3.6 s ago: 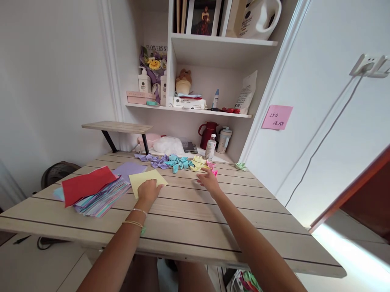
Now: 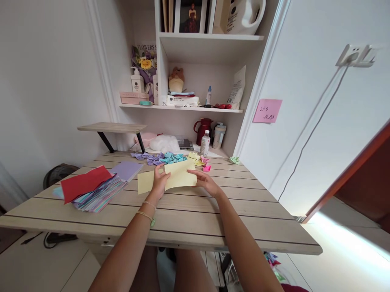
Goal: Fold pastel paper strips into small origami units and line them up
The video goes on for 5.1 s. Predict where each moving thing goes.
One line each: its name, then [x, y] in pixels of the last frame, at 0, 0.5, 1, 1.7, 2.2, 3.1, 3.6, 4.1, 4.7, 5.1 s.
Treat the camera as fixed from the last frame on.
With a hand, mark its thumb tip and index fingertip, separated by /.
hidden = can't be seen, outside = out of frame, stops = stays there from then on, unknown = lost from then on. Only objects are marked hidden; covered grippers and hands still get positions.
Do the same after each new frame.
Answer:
yellow paper sheet: [180, 174] [179, 178] [190, 191] [189, 186] stops
left hand: [172, 173]/[163, 164] [176, 178]/[174, 170] [179, 176]/[184, 178] [188, 185]/[187, 183] [190, 186]/[190, 185] stops
right hand: [196, 183]/[189, 172] [192, 182]/[187, 177] [193, 178]/[194, 177] [190, 177]/[195, 168] stops

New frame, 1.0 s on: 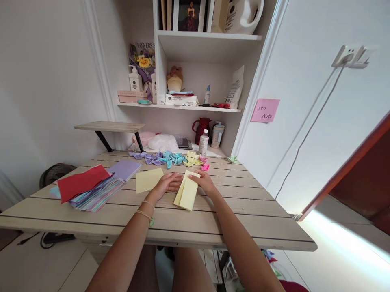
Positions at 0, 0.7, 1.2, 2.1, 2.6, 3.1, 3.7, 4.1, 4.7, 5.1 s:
yellow paper sheet: [188, 191] [188, 185] [190, 185] [190, 185] [190, 185] [190, 186] [190, 185] [190, 185] [190, 185] [187, 182]
left hand: [177, 175]/[183, 178] [186, 184]/[185, 182] [188, 185]/[188, 185] [189, 185]/[189, 185] [189, 185]/[190, 184] [189, 185]/[190, 184] [189, 185]/[189, 184] [189, 185]/[190, 184] [189, 185]/[189, 184] [187, 182]/[187, 181]
right hand: [191, 177]/[193, 177] [188, 177]/[193, 167] stops

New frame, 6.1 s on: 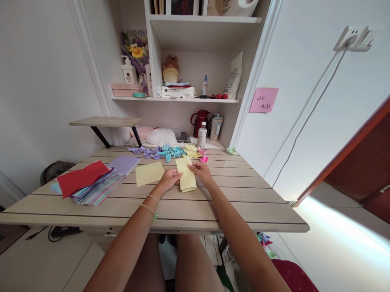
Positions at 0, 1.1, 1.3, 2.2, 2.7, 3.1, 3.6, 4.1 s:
yellow paper sheet: [186, 174] [190, 178] [186, 173] [183, 170] [174, 164] [184, 165] stops
left hand: [185, 174]/[186, 173] [188, 178]/[189, 176] [185, 174]/[185, 173] [182, 170]/[182, 169] [173, 166]/[174, 166] [180, 171]/[180, 170] [182, 174]/[183, 172] [184, 175]/[184, 175]
right hand: [189, 166]/[190, 170] [198, 160]/[197, 168] [197, 160]/[193, 169] [189, 166]/[190, 172] [188, 169]/[184, 160] [186, 175]/[183, 174] [188, 168]/[188, 171] [187, 169]/[189, 170]

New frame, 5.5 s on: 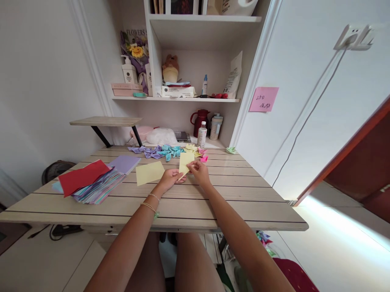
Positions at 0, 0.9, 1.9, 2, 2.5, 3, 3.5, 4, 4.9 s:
yellow paper sheet: [186, 164] [185, 162] [187, 160] [188, 160] [176, 167] [180, 166] [182, 166] [187, 167] [189, 164]
left hand: [185, 175]/[185, 174] [186, 177]/[185, 176] [185, 175]/[183, 175] [184, 174]/[183, 174] [170, 162]/[174, 160] [174, 164]/[180, 166] [183, 174]/[179, 162] [183, 173]/[181, 169] [183, 172]/[181, 168]
right hand: [188, 166]/[190, 164] [185, 170]/[191, 164] [193, 164]/[193, 166] [194, 163]/[193, 166] [184, 174]/[183, 170] [186, 171]/[187, 172] [186, 172]/[187, 169] [186, 171]/[185, 169] [189, 167]/[187, 167]

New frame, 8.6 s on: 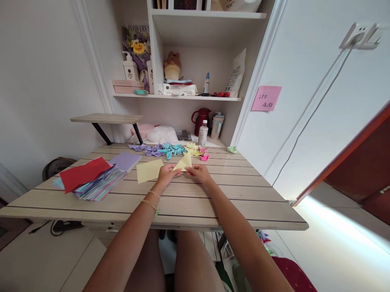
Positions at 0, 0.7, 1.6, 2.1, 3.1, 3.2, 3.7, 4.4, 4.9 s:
yellow paper sheet: [184, 164] [188, 161] [185, 168] [182, 172] [186, 177] [186, 176] stops
right hand: [186, 168]/[187, 171] [190, 163]/[190, 169] [186, 167]/[182, 163] [186, 171]/[180, 167] [188, 172]/[184, 170] [188, 172]/[185, 168] [187, 175]/[184, 172] [188, 168]/[185, 170] [185, 167]/[186, 168]

